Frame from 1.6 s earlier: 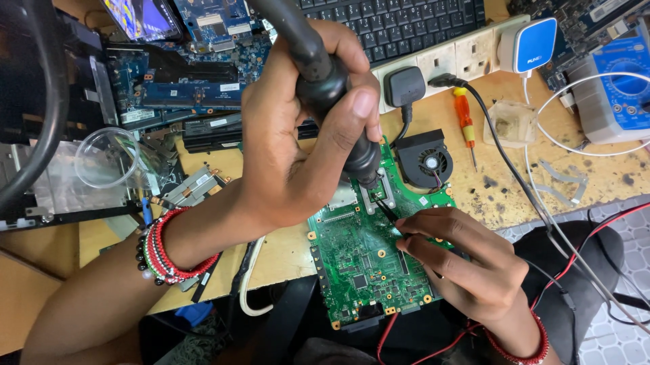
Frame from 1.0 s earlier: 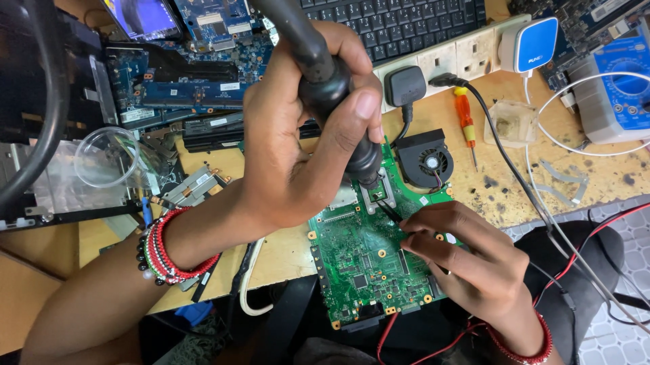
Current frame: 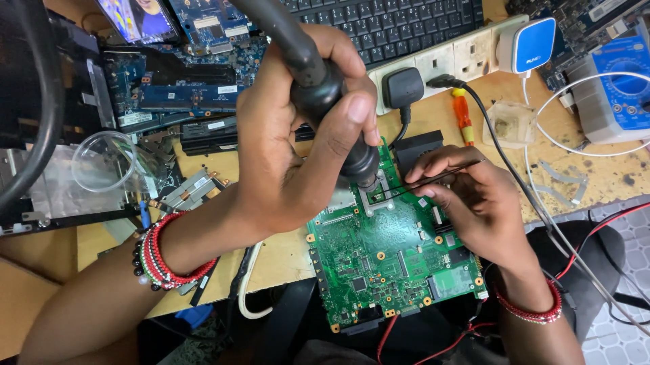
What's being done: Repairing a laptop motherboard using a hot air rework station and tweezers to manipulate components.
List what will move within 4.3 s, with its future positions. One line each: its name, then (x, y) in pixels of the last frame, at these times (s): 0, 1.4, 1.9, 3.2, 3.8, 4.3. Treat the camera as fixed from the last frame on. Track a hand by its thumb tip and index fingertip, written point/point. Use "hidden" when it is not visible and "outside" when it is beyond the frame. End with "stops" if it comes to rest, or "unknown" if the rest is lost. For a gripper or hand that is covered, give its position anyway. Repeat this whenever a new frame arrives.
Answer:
black tweezers: (424, 181) (414, 208) (415, 208) (428, 200) stops
left hand: (361, 100)/(357, 73) (362, 101)/(359, 77) (364, 101)/(361, 76) (365, 101)/(363, 80) stops
right hand: (426, 188)/(429, 175) (413, 218)/(414, 214) (415, 218)/(415, 215) (426, 206)/(426, 204) stops

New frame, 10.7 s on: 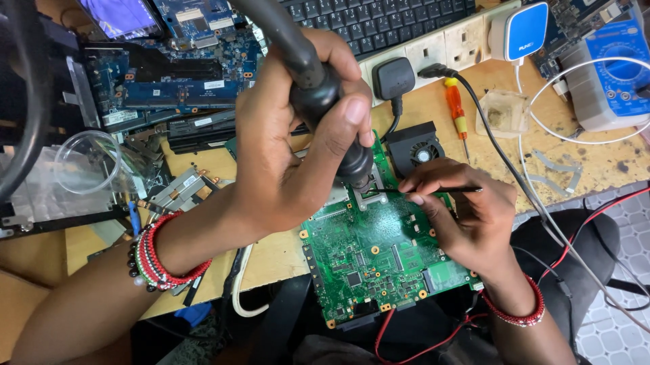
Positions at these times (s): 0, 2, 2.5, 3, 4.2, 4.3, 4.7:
black hot air gun: (329, 122) (224, 105) (223, 141) (223, 168) (240, 211) (236, 211) (243, 212)
black tweezers: (422, 190) (423, 191) (426, 193) (559, 215) (533, 211) stops
left hand: (356, 106)/(353, 77) (51, 96)/(35, 4) unknown
right hand: (411, 193)/(421, 195) (414, 193)/(420, 196) (418, 199)/(422, 198) (555, 218)/(576, 220) (530, 215)/(548, 209) stops

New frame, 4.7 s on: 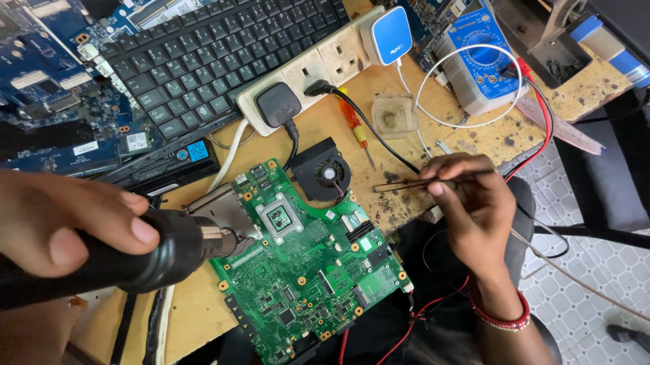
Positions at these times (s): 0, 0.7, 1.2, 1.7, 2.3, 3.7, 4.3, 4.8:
black hot air gun: (127, 260) (121, 257) (97, 247) (62, 201) (137, 185) (137, 180) (129, 179) (120, 182)
black tweezers: (435, 180) (493, 231) (483, 220) (347, 226) (337, 214) (326, 224) (338, 219) (359, 210)
left hand: (26, 264)/(74, 265) (12, 261)/(85, 263) (8, 284)/outside (50, 185)/(57, 139) (152, 173)/(149, 134) (154, 163)/(148, 129) (143, 162)/(139, 127) (135, 164)/(128, 127)
right hand: (433, 183)/(446, 180) (495, 239)/(526, 242) (483, 229)/(511, 227) (332, 232)/(345, 231) (327, 222)/(337, 216) (316, 231)/(325, 232) (326, 225)/(340, 220) (357, 219)/(368, 209)

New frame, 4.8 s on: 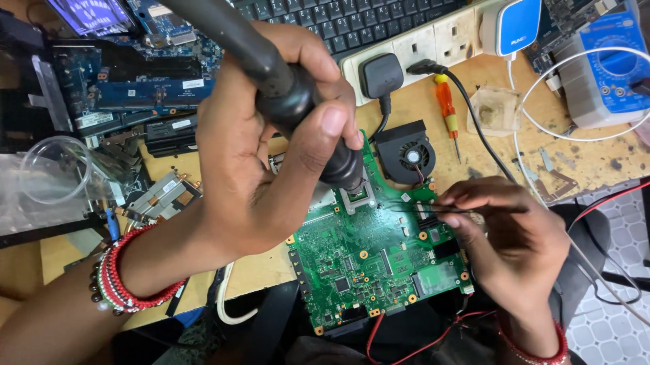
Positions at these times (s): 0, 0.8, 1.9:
black tweezers: (452, 209) (442, 221) (442, 203)
right hand: (447, 217)/(463, 209) (428, 224)/(444, 224) (436, 209)/(451, 203)

